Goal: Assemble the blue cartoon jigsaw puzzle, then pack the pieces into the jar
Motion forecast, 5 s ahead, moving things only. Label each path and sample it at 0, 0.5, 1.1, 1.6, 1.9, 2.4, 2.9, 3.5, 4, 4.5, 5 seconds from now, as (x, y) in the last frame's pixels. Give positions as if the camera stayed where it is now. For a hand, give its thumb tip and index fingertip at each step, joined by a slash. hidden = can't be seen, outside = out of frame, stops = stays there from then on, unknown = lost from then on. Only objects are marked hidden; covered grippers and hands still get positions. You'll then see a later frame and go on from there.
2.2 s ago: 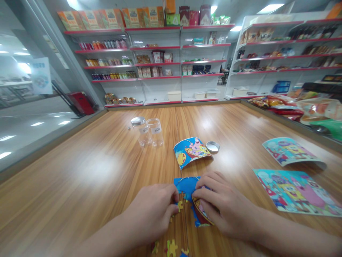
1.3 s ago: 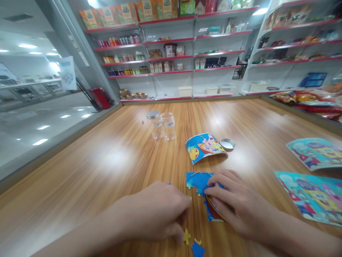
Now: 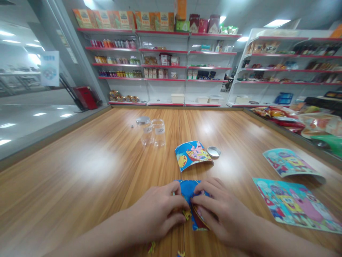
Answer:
yellow jigsaw piece: (187, 214) (187, 213) (187, 210) (186, 231) stops
blue, red and yellow jigsaw piece: (152, 247) (152, 247) (152, 247) (152, 247) (152, 247) (152, 247) (152, 247) (162, 253) (171, 245) (177, 224) (183, 207)
left hand: (183, 218)/(189, 213) (186, 222)/(184, 210) (183, 215)/(182, 212) (177, 212)/(186, 210) (167, 215)/(183, 222) (154, 210)/(154, 214) (142, 234)/(144, 217) (156, 249)/(157, 244) (164, 237)/(168, 239) (170, 250)/(172, 246) (185, 198)/(186, 198)

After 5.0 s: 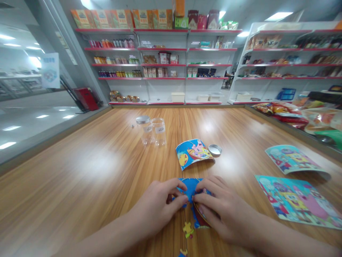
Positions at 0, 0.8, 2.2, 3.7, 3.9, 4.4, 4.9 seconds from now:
left hand: (187, 197)/(188, 196) (190, 217)/(192, 206) (187, 214)/(189, 209) (172, 200)/(188, 198) (172, 201)/(189, 196) (176, 202)/(189, 200) (184, 207)/(190, 202)
right hand: (202, 205)/(194, 205) (202, 204)/(194, 205) (204, 208)/(192, 208) (208, 198)/(199, 199) (207, 201)/(198, 200) stops

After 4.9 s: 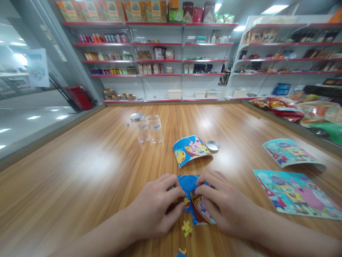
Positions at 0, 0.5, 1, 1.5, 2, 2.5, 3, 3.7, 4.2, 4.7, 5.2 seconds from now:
blue, red and yellow jigsaw piece: (187, 203) (185, 205) (181, 207) (171, 221) stops
left hand: (182, 205)/(188, 200) (190, 211)/(185, 210) (175, 208)/(176, 212) (168, 212)/(174, 216) (164, 191)/(171, 192) (161, 173)/(165, 175) (165, 179)/(169, 181) (161, 176)/(164, 177) (162, 175)/(164, 178) (162, 189)/(164, 187) (163, 185)/(164, 185)
right hand: (206, 199)/(197, 198) (204, 208)/(198, 216) (205, 207)/(197, 215) (204, 207)/(195, 213) (205, 206)/(195, 213) outside/(181, 256) outside/(196, 248) (194, 255)/(194, 243) (193, 233)/(198, 237) (197, 224)/(199, 230) (197, 252)/(196, 243)

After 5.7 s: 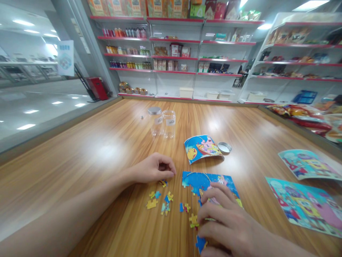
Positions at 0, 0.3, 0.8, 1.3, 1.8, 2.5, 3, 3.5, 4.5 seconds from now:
pale turquoise jigsaw piece: (165, 208) (165, 208) (176, 206) (186, 202) stops
yellow and blue jigsaw piece: (169, 197) (169, 197) (176, 196) (186, 191) (185, 191) (183, 194) (183, 195) (180, 197) (173, 200)
left hand: (174, 176)/(174, 177) (171, 193)/(175, 186) (175, 202)/(177, 194) (185, 196)/(183, 188) (184, 197)/(183, 192) (182, 201)/(182, 192) (183, 203)/(181, 194) (175, 162)/(170, 166) (185, 217)/(184, 204)
right hand: (201, 242)/(203, 240) (204, 239)/(204, 237) (203, 222)/(195, 209) (202, 224)/(193, 208) (202, 222)/(193, 207) (204, 222)/(195, 208) (202, 226)/(194, 209) (208, 222)/(194, 209) (202, 227)/(195, 212)

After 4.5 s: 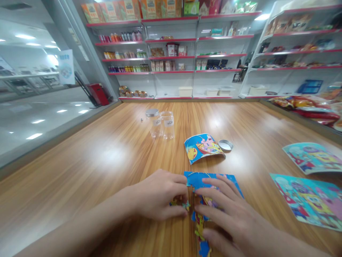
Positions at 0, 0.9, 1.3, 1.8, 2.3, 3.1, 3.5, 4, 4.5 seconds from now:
pale turquoise jigsaw piece: (187, 206) (187, 192) stops
left hand: (187, 219)/(186, 206) (185, 198)/(181, 192) (185, 196)/(181, 190) (184, 197)/(181, 190) (185, 195)/(182, 186) (185, 196)/(188, 189) (186, 196)/(189, 189) (181, 188)/(187, 191) (180, 187)/(186, 187)
right hand: (205, 229)/(197, 214) (207, 226)/(192, 206) (207, 226)/(192, 205) (208, 226)/(192, 207) (208, 226)/(194, 207) (208, 227)/(194, 206) (208, 226)/(194, 206) (211, 207)/(201, 204) (210, 207)/(201, 206)

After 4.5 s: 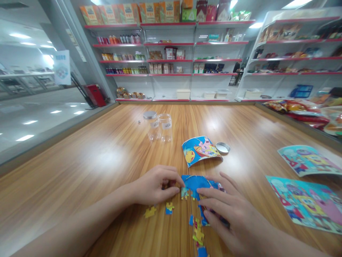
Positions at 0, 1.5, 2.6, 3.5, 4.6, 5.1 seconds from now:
blue, red and yellow jigsaw piece: (194, 221) (194, 221) (194, 221) (194, 221) (185, 222) (185, 221)
left hand: (177, 190)/(183, 190) (173, 203)/(175, 196) (175, 213)/(172, 204) (174, 212)/(172, 203) (187, 238)/(188, 217) (186, 234)/(185, 218)
right hand: (208, 211)/(199, 210) (224, 209)/(210, 213) (213, 209)/(203, 212) (210, 220)/(206, 230) (210, 226)/(211, 239) (210, 220)/(208, 231)

